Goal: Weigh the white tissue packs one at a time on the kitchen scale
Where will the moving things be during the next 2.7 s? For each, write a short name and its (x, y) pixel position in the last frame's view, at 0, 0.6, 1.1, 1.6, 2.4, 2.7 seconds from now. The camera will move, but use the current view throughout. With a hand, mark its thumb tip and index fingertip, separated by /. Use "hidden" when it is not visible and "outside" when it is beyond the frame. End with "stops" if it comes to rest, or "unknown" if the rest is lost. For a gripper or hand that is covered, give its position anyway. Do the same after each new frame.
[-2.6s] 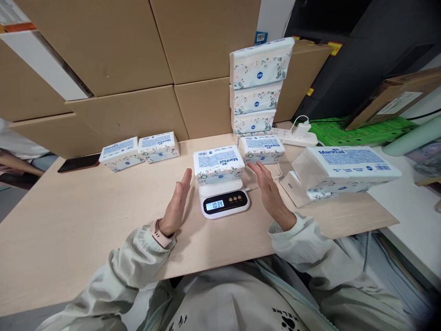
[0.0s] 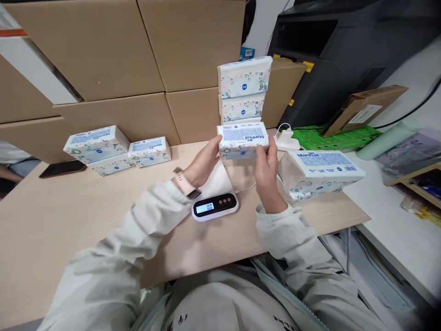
white floral tissue pack: (243, 140) (207, 168) stops
left hand: (222, 137)/(237, 135) (174, 175)/(181, 162) (150, 196)/(151, 173) (156, 196)/(159, 173) (156, 195)/(162, 173) (156, 193)/(163, 172)
right hand: (259, 147)/(269, 136) (235, 175)/(241, 156) (259, 173)/(266, 150) (259, 175)/(264, 152) (258, 169)/(254, 154) (255, 169)/(249, 155)

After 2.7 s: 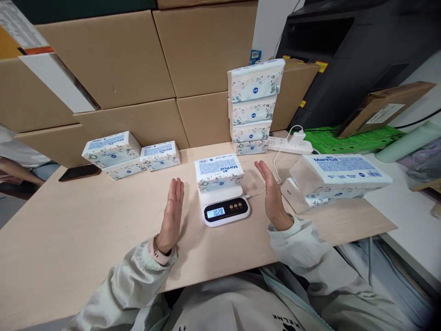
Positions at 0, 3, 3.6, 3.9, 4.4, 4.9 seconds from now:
white floral tissue pack: (340, 176) (271, 155) (219, 174) stops
right hand: (268, 175)/(260, 160) (298, 180)/(293, 152) (240, 183)/(238, 162) (290, 204)/(301, 171) (295, 199)/(306, 164) (289, 195)/(296, 164)

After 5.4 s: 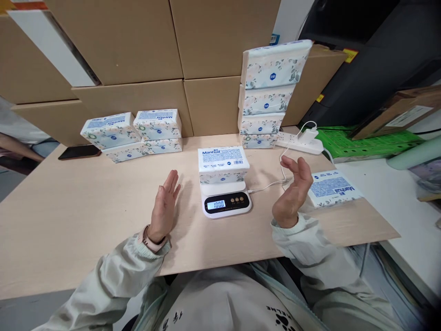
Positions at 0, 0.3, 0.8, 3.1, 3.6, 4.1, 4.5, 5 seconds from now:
white floral tissue pack: (330, 189) (330, 189) (330, 189) (326, 191) (223, 160) (221, 164) stops
left hand: (160, 183)/(176, 169) (160, 183)/(176, 169) (159, 183)/(176, 169) (323, 203)/(314, 185) (192, 170)/(207, 158) (165, 181)/(165, 163) (161, 180)/(161, 167) (161, 180)/(162, 168)
right hand: (292, 189)/(301, 160) (291, 188)/(296, 159) (287, 183)/(289, 158) unknown

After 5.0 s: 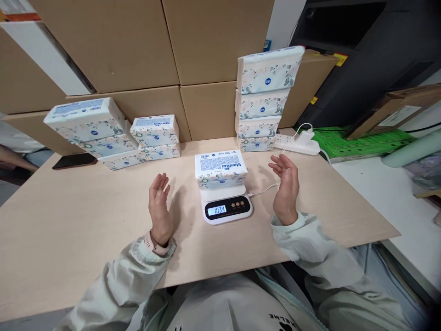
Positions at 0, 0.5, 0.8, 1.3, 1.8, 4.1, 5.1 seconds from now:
white floral tissue pack: (220, 169) (220, 169) (220, 169) (220, 169) (220, 169) (140, 113) (131, 110)
left hand: (160, 188)/(161, 175) (155, 190)/(167, 173) (155, 191)/(170, 172) (156, 192)/(173, 172) (160, 193)/(178, 172) (154, 115)/(140, 99) (185, 110)/(183, 103)
right hand: (289, 169)/(279, 155) (289, 171)/(281, 156) (292, 172)/(282, 155) (291, 172)/(281, 156) (298, 173)/(277, 165) (162, 110)/(161, 120) (323, 76)/(323, 68)

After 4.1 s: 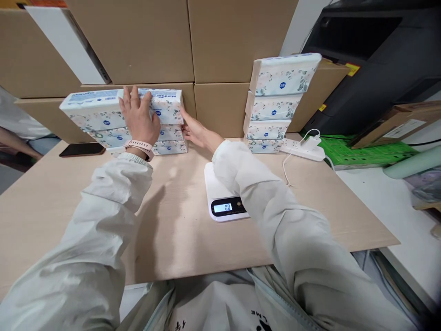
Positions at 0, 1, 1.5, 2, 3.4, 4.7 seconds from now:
white floral tissue pack: (285, 75) (285, 75) (285, 75) (311, 41) (231, 170) (231, 170)
left hand: (169, 109)/(156, 93) (201, 106)/(198, 100) (238, 76)/(228, 77) (257, 35)/(288, 38) (184, 183)/(189, 165) (160, 178)/(182, 165)
right hand: (177, 105)/(173, 114) (338, 83)/(338, 75) unknown

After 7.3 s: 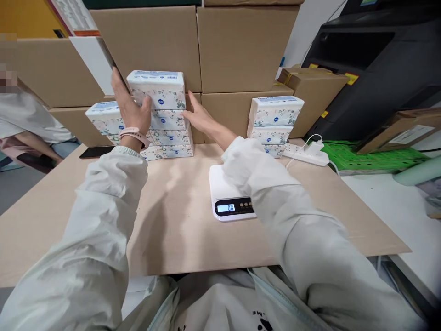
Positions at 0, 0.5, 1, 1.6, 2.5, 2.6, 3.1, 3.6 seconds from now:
white floral tissue pack: (276, 111) (276, 111) (263, 111) (234, 170) stops
left hand: (147, 98)/(116, 68) (244, 99)/(242, 101) (233, 112)/(251, 107) (204, 182)/(208, 166) (185, 182)/(196, 168) stops

